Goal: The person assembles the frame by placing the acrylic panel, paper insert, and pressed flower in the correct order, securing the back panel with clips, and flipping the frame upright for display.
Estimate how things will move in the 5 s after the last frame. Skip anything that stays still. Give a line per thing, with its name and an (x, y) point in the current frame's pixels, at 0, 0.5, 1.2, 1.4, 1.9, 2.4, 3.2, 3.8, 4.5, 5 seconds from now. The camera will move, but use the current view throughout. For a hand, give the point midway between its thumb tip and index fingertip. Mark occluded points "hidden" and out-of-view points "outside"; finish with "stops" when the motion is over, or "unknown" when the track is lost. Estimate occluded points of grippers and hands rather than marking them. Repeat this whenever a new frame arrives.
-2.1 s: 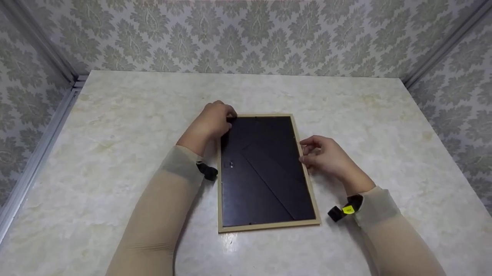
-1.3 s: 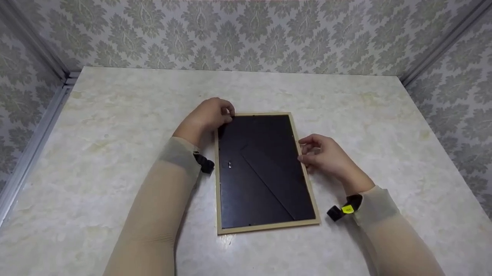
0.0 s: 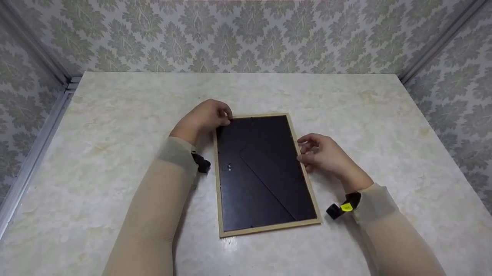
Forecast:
left hand: (226, 120) (220, 122) (216, 145) (217, 145) (217, 145) (217, 145) (217, 146) (217, 146) (214, 168) (219, 160)
right hand: (292, 149) (292, 148) (279, 127) (265, 119) (255, 119) (254, 118) (253, 119) (268, 135) (277, 189) (281, 182)

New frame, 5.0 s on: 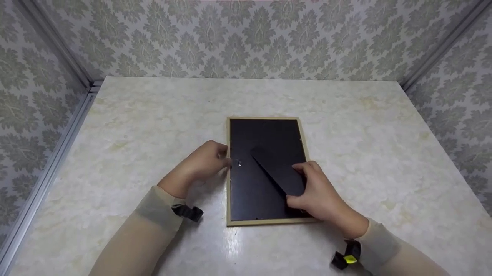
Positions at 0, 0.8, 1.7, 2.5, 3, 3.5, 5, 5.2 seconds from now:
wooden picture frame with black back and stand: (270, 168) (274, 143) (274, 102) (275, 90) (274, 95) (273, 101) (274, 103) (278, 104)
left hand: (228, 158) (228, 132) (223, 107) (223, 97) (222, 102) (221, 108) (221, 113) (223, 121)
right hand: (285, 179) (289, 163) (293, 133) (289, 134) (285, 147) (282, 157) (345, 77) (346, 72)

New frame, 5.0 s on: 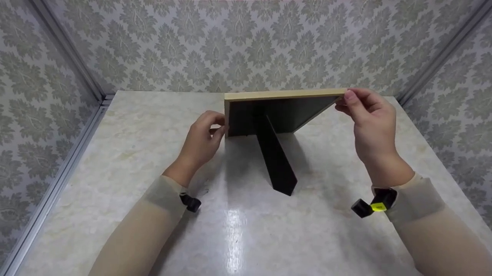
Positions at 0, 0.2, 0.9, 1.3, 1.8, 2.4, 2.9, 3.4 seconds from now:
wooden picture frame with black back and stand: (274, 115) (277, 116) (290, 122) (290, 125) (292, 127) (290, 133) stops
left hand: (224, 125) (226, 132) (250, 160) (269, 173) (272, 166) (241, 121) (253, 124) (246, 128)
right hand: (339, 92) (339, 87) (334, 67) (320, 60) (321, 59) (353, 110) (341, 129) (349, 123)

